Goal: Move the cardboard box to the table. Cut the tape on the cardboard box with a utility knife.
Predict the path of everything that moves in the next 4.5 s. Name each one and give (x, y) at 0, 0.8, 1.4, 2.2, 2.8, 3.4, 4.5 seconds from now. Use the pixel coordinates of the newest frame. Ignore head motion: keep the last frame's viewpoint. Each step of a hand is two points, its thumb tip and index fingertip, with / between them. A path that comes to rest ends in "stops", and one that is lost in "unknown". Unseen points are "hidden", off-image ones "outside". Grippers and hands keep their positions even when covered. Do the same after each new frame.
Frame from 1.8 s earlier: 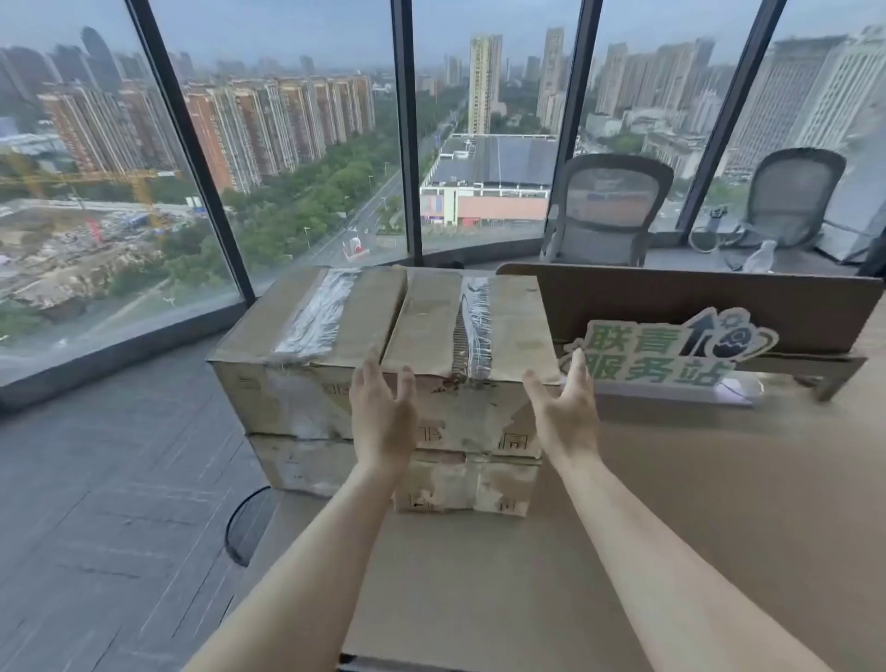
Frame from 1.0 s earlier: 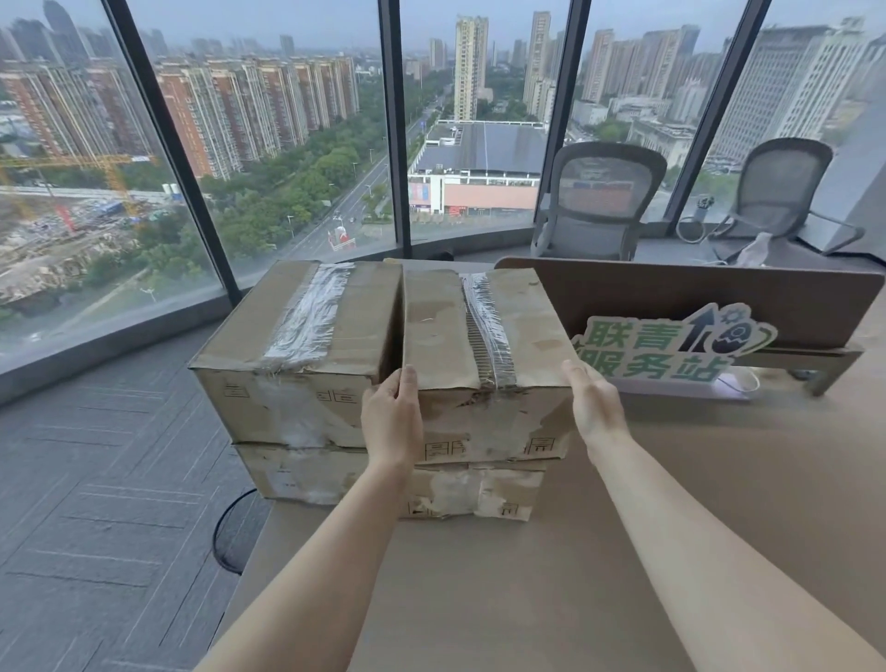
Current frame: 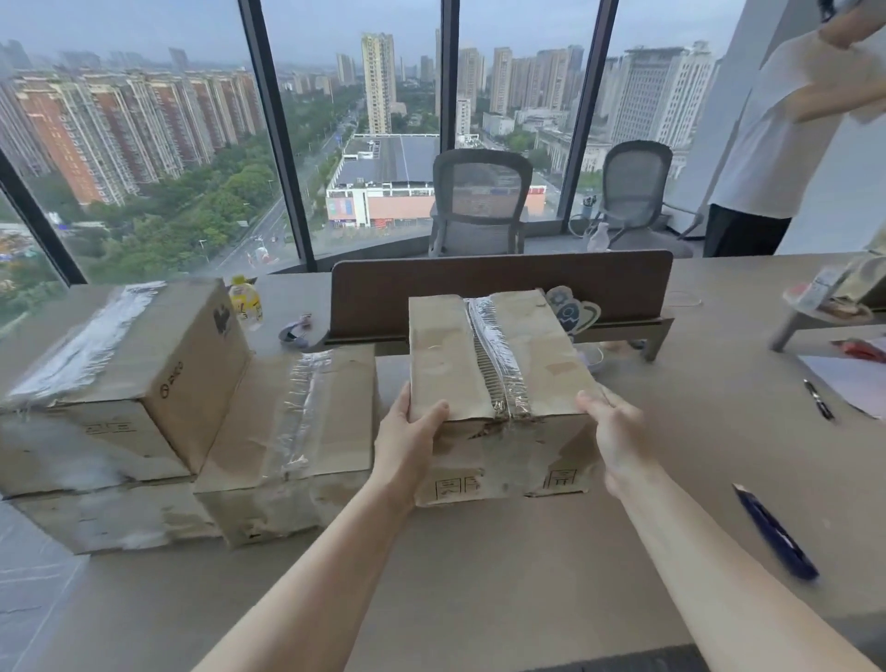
brown cardboard box with torn taped seam: (498, 391) (594, 447) (578, 452) stops
blue utility knife: (777, 533) (777, 533) (757, 512) (589, 350) (555, 344) (587, 344) (570, 387)
left hand: (448, 407)/(438, 382) (591, 496)/(556, 461) (567, 449)/(538, 429) (526, 370)/(511, 355) (524, 366)/(516, 372) (523, 367)/(516, 375) (546, 418)/(529, 389)
right hand: (578, 397)/(572, 380) (683, 476)/(673, 456) (765, 534)/(767, 508) (591, 353)/(571, 341) (564, 342)/(540, 346) (596, 340)/(570, 349) (586, 395)/(574, 393)

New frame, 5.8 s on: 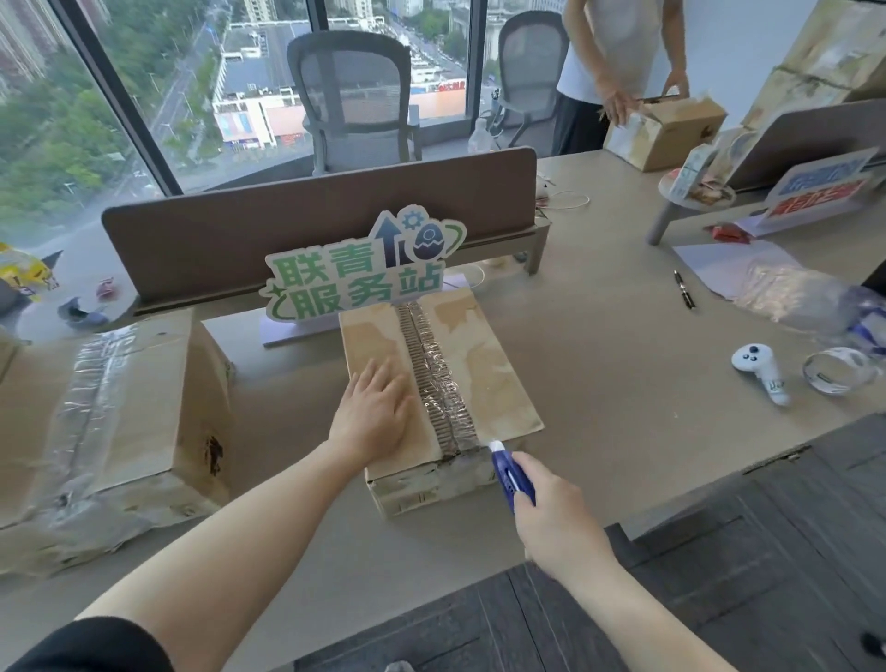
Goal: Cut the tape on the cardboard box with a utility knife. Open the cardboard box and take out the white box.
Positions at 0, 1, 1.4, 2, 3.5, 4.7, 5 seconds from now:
blue utility knife: (514, 478) (435, 531) (490, 556) (599, 423) hidden (613, 389) (613, 389)
left hand: (407, 393)/(404, 366) (403, 418)/(416, 390) (397, 415)/(413, 390) (408, 328)/(401, 309) (370, 294)/(378, 302) (386, 372)/(353, 365) (379, 368)/(342, 346)
right hand: (523, 490)/(504, 450) (426, 518)/(443, 474) (473, 536)/(472, 498) (596, 408)/(595, 403) (430, 286)/(427, 295) (468, 351)/(467, 351) (469, 343)/(483, 318)

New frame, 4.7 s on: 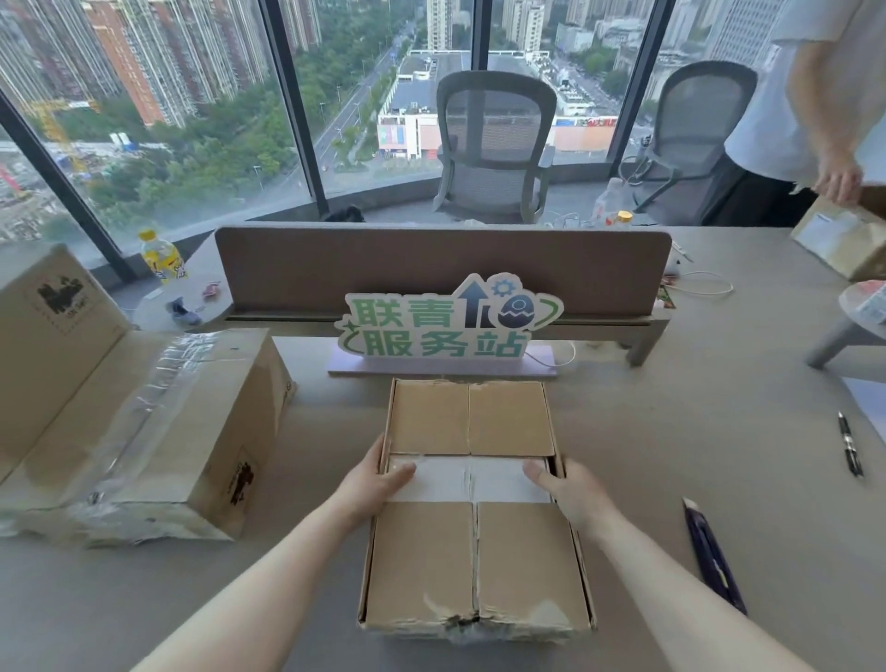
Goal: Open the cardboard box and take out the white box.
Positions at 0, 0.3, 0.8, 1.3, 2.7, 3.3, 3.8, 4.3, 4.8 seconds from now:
brown cardboard box with torn taped seam: (473, 506) (472, 507) (475, 497) (477, 521) (486, 543) (475, 527) (454, 482) stops
left hand: (421, 464)/(396, 434) (417, 454)/(387, 414) (418, 351)/(395, 317) (420, 381)/(427, 386) outside/(420, 570) (412, 667)/(394, 572) (422, 557)/(402, 538) (414, 528)/(410, 531) (409, 531)/(384, 518)
right hand: (523, 464)/(524, 461) (526, 455)/(553, 424) (539, 365)/(537, 356) (509, 383)/(508, 394) outside/(523, 671) outside/(520, 603) (516, 555)/(533, 494) (542, 554)/(558, 494) (535, 547)/(551, 521)

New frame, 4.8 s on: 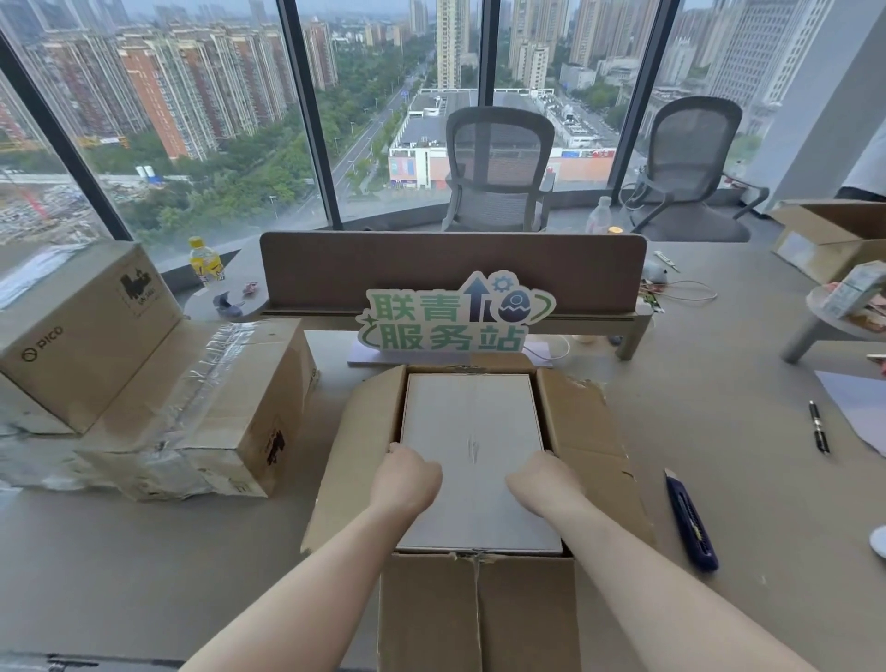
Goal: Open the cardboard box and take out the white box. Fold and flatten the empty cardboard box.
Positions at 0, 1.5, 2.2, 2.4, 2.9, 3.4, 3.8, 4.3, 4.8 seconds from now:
brown cardboard box with torn taped seam: (475, 492) (475, 492) (475, 492) (475, 492) (475, 492) (475, 492) (475, 492) (452, 485) (452, 475)
white box: (473, 457) (563, 355) (733, 364) (737, 376) (726, 385) (735, 384) stops
left hand: (421, 469)/(400, 463) (497, 335)/(485, 304) (715, 343)/(716, 332) (724, 355)/(730, 345) (713, 372)/(719, 349) (668, 376)/(673, 372) (487, 437)/(495, 433) (371, 525)/(395, 529) (382, 549)/(397, 540)
right hand: (526, 485)/(542, 471) (641, 360)/(636, 357) (834, 355)/(837, 367) (830, 363)/(834, 376) (810, 379)/(807, 384) (716, 390)/(704, 369) (592, 470)/(573, 456) (554, 562)/(531, 540) (547, 554)/(542, 544)

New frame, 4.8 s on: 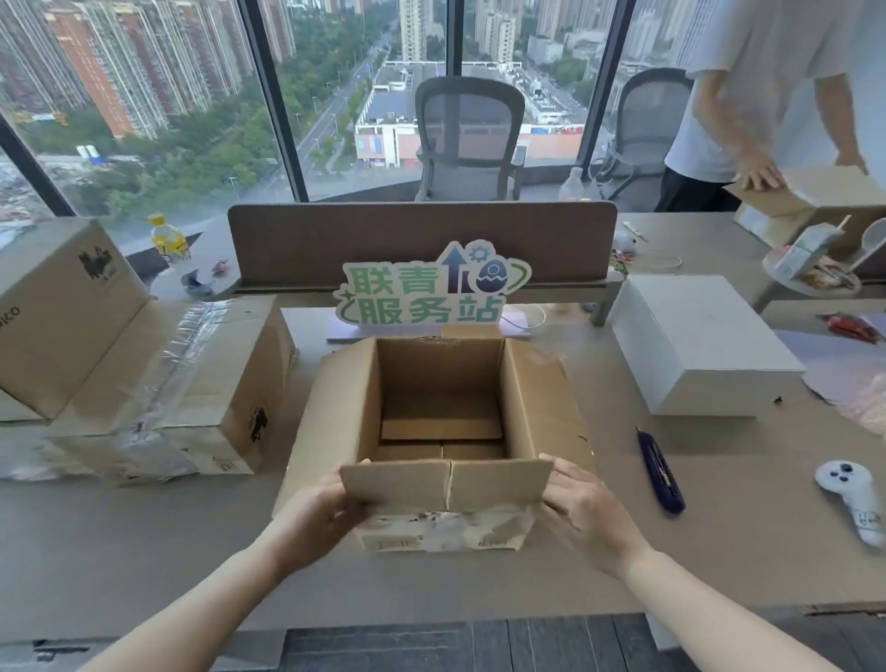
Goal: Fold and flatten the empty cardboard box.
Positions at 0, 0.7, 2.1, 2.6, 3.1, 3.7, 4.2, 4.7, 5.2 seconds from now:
brown cardboard box with torn taped seam: (440, 432) (438, 441) (459, 400) (458, 454) (460, 446) (470, 433) stops
blue utility knife: (660, 471) (660, 471) (660, 471) (660, 471) (660, 471) (660, 471) (648, 465) (548, 332) (466, 317)
left hand: (374, 509)/(389, 499) (357, 549)/(354, 564) (397, 431)/(383, 395) (362, 366)/(358, 406) (409, 412)/(384, 382) (413, 410)/(388, 381) (423, 392)/(398, 368) (434, 364)/(417, 343) (432, 342)/(422, 332)
right hand: (532, 502)/(526, 495) (549, 540)/(535, 540) (529, 443)/(531, 419) (548, 378)/(551, 400) (515, 408)/(541, 380) (585, 432)/(596, 421) (654, 459)/(654, 453) (540, 336)/(534, 325) (467, 318)/(451, 313)

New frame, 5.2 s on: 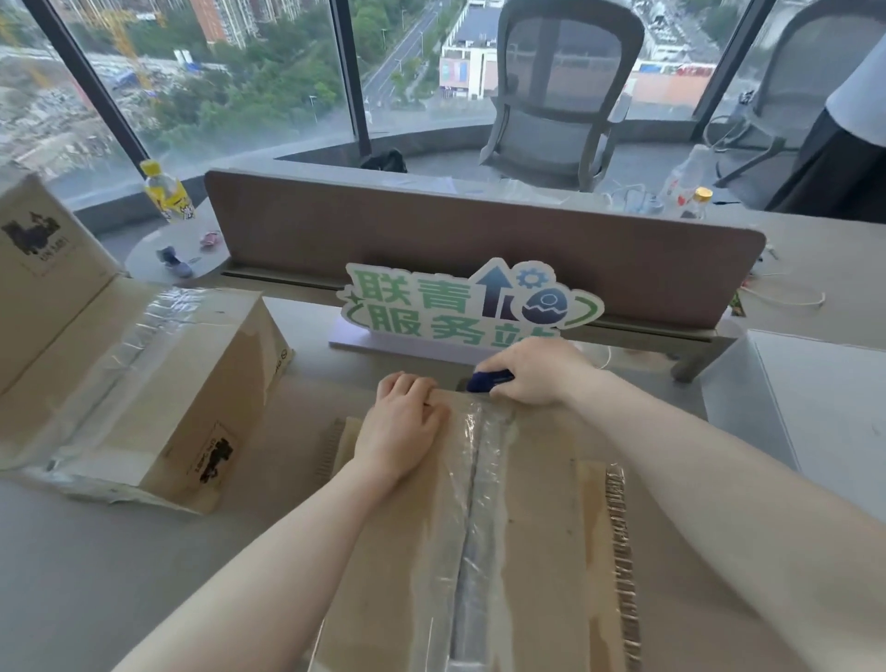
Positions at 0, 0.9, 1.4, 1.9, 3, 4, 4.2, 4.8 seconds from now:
blue utility knife: (491, 380) (537, 387) (538, 457) (479, 455) outside outside outside outside
left hand: (439, 402)/(430, 380) (445, 399)/(432, 385) (428, 403)/(421, 375) (419, 498)/(425, 443) (410, 493)/(426, 445) (411, 601)/(447, 550) (410, 604)/(448, 550) (396, 612)/(442, 558)
right hand: (492, 381)/(473, 364) (539, 392)/(513, 383) (531, 448)/(521, 444) (489, 440)/(482, 446) outside outside outside outside

